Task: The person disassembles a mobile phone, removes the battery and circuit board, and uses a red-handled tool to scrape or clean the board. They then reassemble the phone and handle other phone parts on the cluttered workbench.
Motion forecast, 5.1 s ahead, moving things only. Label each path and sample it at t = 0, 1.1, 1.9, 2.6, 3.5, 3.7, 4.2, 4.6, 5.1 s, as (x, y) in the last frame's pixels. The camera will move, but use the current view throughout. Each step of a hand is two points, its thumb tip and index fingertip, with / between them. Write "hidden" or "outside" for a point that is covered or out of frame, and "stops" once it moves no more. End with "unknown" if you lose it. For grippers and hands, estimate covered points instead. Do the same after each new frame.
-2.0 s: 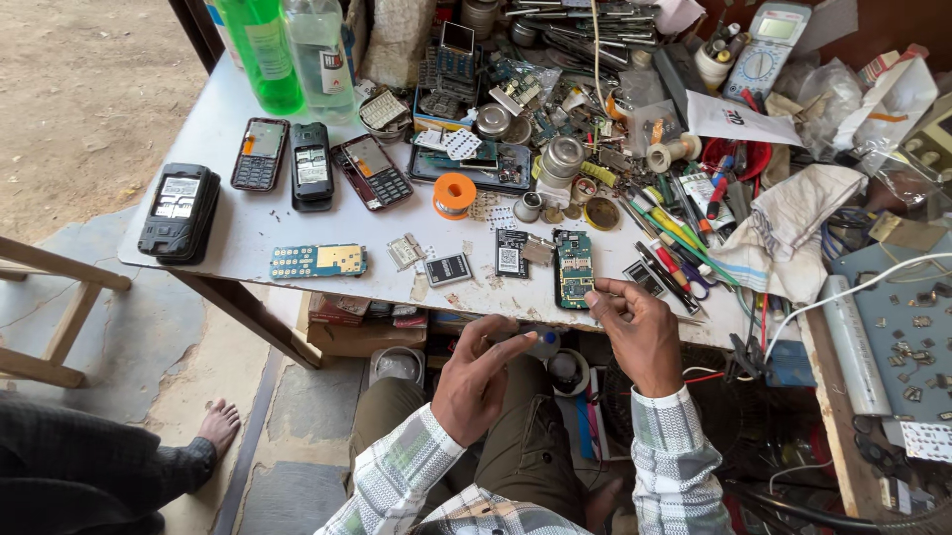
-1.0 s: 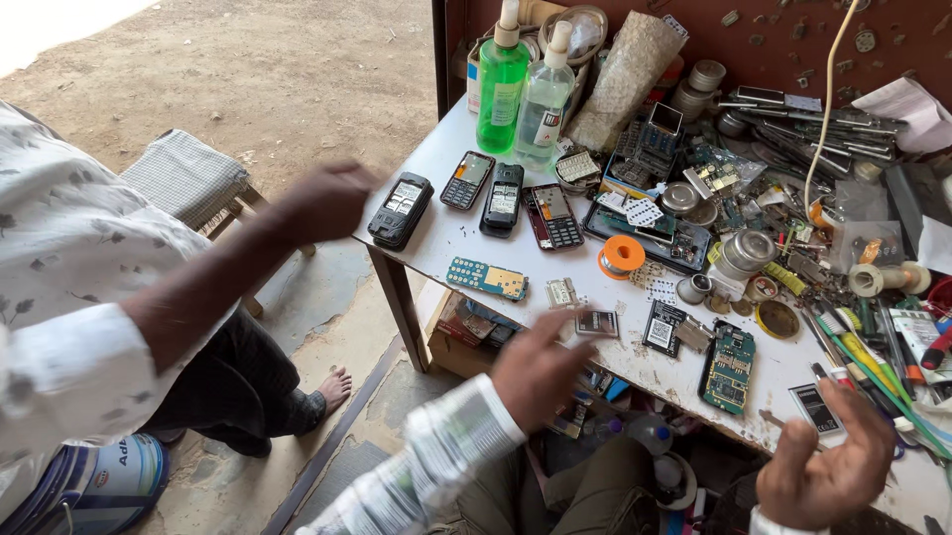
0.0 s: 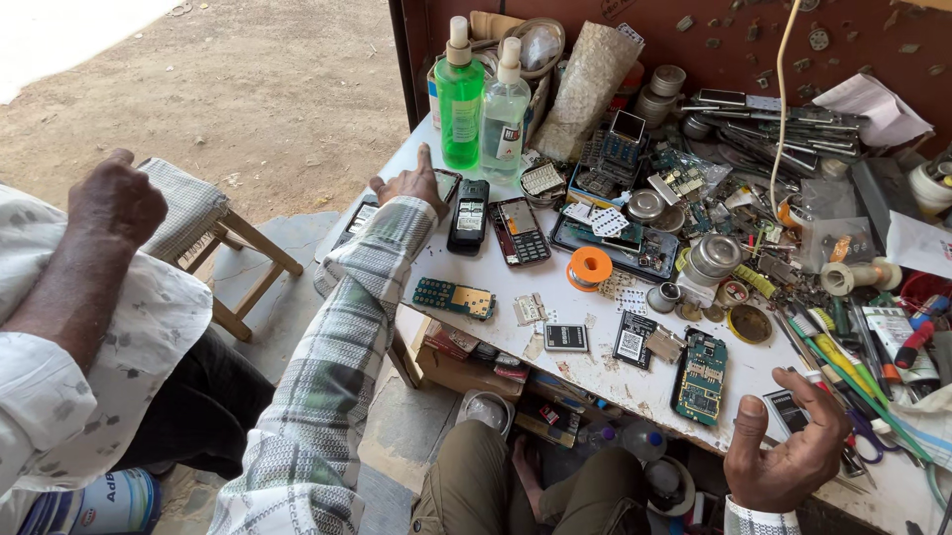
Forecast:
phone keypad frame with orange ribbon: (445, 186) (628, 460) (625, 497) (616, 478) (613, 427) (616, 424) (632, 422) (627, 414) (622, 414)
green phone circuit board: (701, 377) (701, 377) (701, 377) (701, 377) (709, 395) (783, 395) (660, 438) (644, 424) (640, 427)
left hand: (439, 212)/(421, 136) (629, 487)/(624, 418) (599, 468)/(603, 450) (613, 480)/(612, 424) (607, 434)/(607, 392) (609, 428)/(610, 385) (621, 434)/(629, 383) stops
right hand: (749, 396)/(787, 394) (646, 468)/(659, 434) (643, 493)/(656, 455) (657, 473)/(670, 439) (722, 370)/(727, 368) (790, 375)/(770, 360) (669, 413)/(672, 407) (653, 405)/(654, 397) (652, 412)/(649, 401)

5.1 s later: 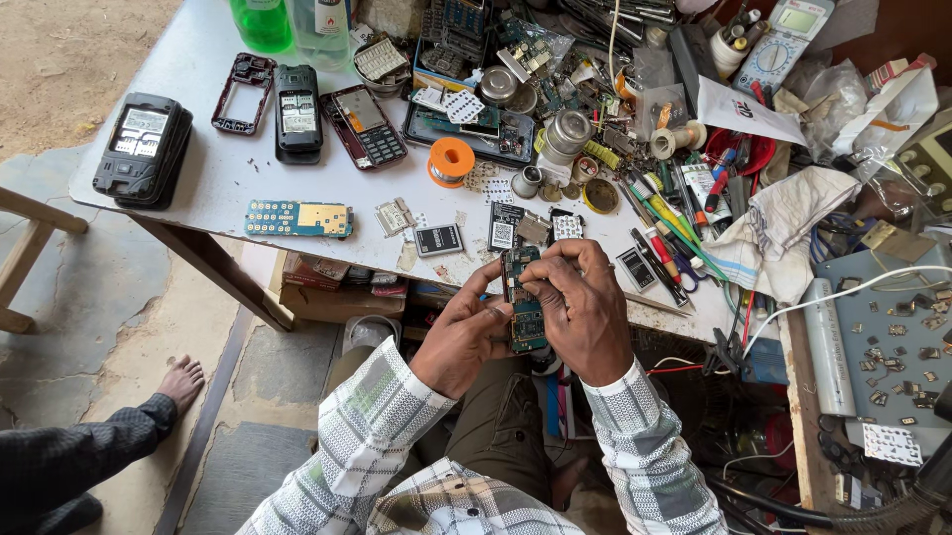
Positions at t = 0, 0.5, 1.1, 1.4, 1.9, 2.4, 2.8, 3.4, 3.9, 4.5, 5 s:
phone keypad frame with orange ribbon: (506, 294) (507, 296) (510, 298) (523, 315) (520, 318) (515, 319) hidden hidden hidden hidden hidden
green phone circuit board: (525, 300) (526, 305) (531, 305) (557, 309) (555, 318) (541, 320) (528, 319) (525, 321) (524, 316) (499, 308) (536, 281)
left hand: (507, 307)/(508, 266) (507, 307)/(510, 266) (511, 305)/(510, 262) (516, 299)/(522, 269) (498, 300)/(524, 273) (494, 299)/(523, 277) (496, 304)/(522, 275) (509, 322)/(520, 271) (522, 327)/(515, 262) (492, 322)/(481, 258) (525, 305)/(510, 242)
right hand: (534, 283)/(531, 274) (534, 286)/(531, 276) (542, 285)/(538, 275) (559, 286)/(560, 279) (557, 297)/(555, 288) (547, 301)/(547, 291) (535, 306)/(532, 295) (535, 308)/(529, 294) (536, 304)/(528, 287) (512, 347)/(524, 311) (533, 332)/(554, 298)

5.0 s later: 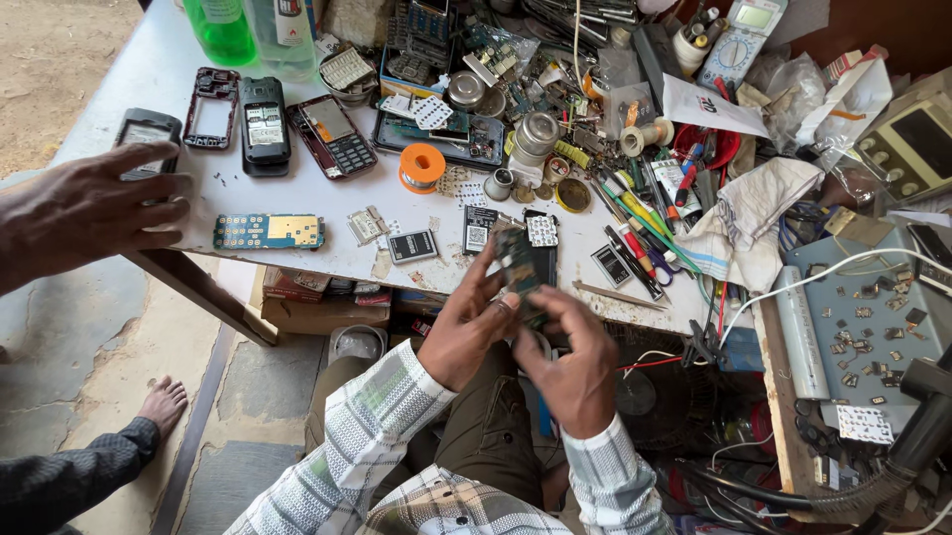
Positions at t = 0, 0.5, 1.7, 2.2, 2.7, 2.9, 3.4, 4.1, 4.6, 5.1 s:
green phone circuit board: (519, 275) (549, 245) (556, 231) stops
dull metal shield plate: (519, 228) (519, 228) hidden (422, 319) (421, 304) hidden hidden hidden hidden hidden
silver metal shield plate: (366, 224) (366, 224) (366, 224) (366, 224) (366, 224) (366, 224) (366, 224) (564, 224) hidden hidden
left hand: (511, 301)/(492, 237) (465, 321)/(476, 285) (432, 344)/(438, 307) (428, 334)/(429, 303) (418, 316)/(413, 288) (390, 274)/(378, 234) (378, 240)/(381, 159) (438, 251)/(426, 203) (282, 241)/(262, 214) (267, 247)/(242, 216)
right hand: (520, 328)/(540, 292) (527, 283)/(565, 260) (529, 219)/(551, 156) (576, 235)/(572, 218) (447, 310)/(454, 278) (422, 276)/(421, 215) (444, 267)/(433, 216) (584, 223)/(577, 220) (633, 214)/(617, 199) (474, 263)/(490, 188)

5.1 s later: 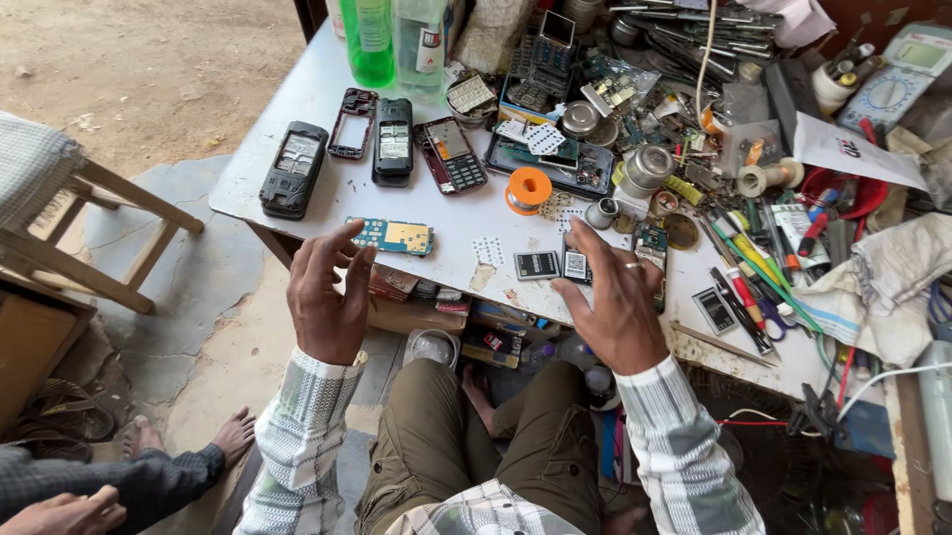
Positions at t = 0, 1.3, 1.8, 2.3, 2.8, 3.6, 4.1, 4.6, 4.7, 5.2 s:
black and silver battery: (535, 265) (535, 265) (535, 265) (535, 265) (527, 262) (526, 222) (465, 200) (432, 118) (430, 118) (443, 139)

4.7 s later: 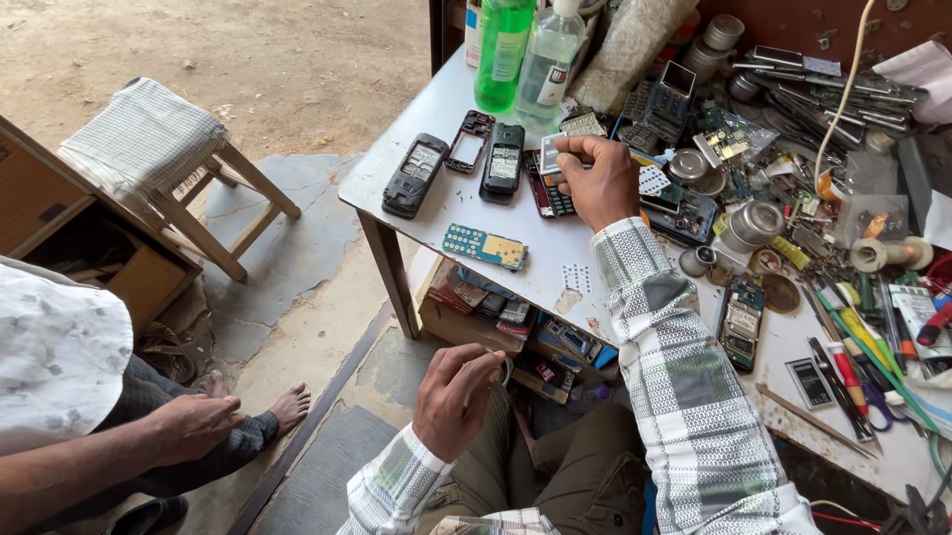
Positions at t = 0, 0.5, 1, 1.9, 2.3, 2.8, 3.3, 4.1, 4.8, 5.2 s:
blue and gold keypad circuit board: (485, 247) (485, 247) (485, 247) (658, 278) (667, 288) (674, 289) (601, 292) (652, 279) (639, 273) (639, 273)
black and silver battery: (553, 155) (559, 175) stops
left hand: (488, 375)/(498, 351) (479, 362)/(486, 342) (473, 256)/(495, 185) (649, 296)/(637, 249) (644, 284)/(649, 266) (665, 291)/(663, 268) (590, 291)/(580, 248) (634, 267)/(649, 258) (431, 200)/(374, 125) (423, 199)/(374, 120)
right hand: (565, 157)/(559, 146) (577, 166)/(576, 149) (605, 278)/(614, 255) (655, 332)/(661, 305) (673, 338)/(674, 314) (671, 338)/(674, 316) (663, 381)/(676, 357) (640, 415)/(647, 391) (615, 433)/(613, 420) (618, 435)/(615, 421)

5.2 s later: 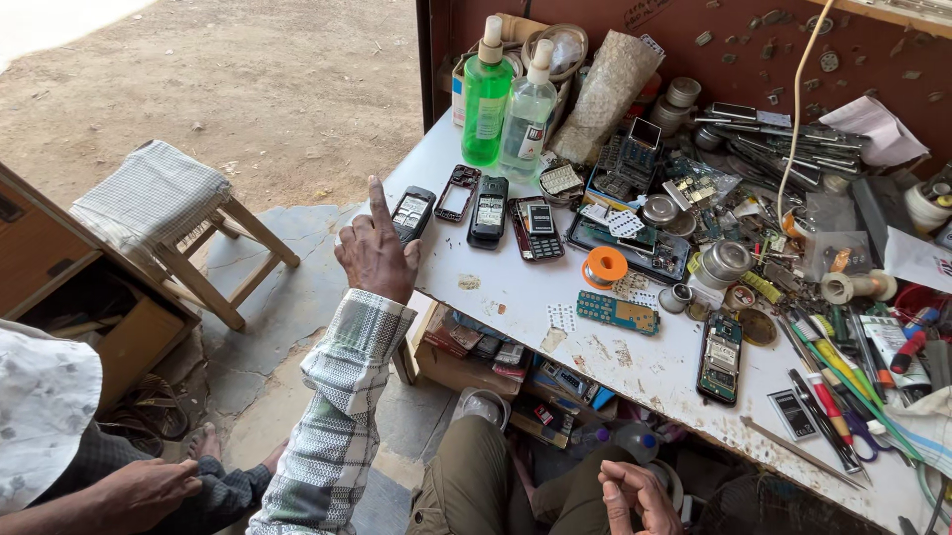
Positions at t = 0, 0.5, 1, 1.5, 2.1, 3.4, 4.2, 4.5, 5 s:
black phone without back cover: (409, 215) (421, 212) (624, 368) (681, 365) (667, 360) (670, 367) (673, 349) stops
metal tweezers: (800, 452) (800, 452) (800, 452) (800, 452) (800, 452) (800, 452) (790, 440) (772, 419) (768, 423)
left hand: (413, 249)/(366, 179) (426, 244)/(374, 180) (578, 380)/(580, 288) (643, 356)/(654, 308) (641, 345)/(654, 297) (675, 402)/(656, 302) (674, 377)/(659, 285) stops
right hand: (615, 480)/(611, 466) (614, 476)/(613, 460) (661, 399)/(673, 356) (687, 417)/(709, 392) (670, 415)/(692, 391) (675, 434)/(683, 408) (806, 455)/(853, 429) (780, 440)/(839, 412) (882, 517)/(895, 440)

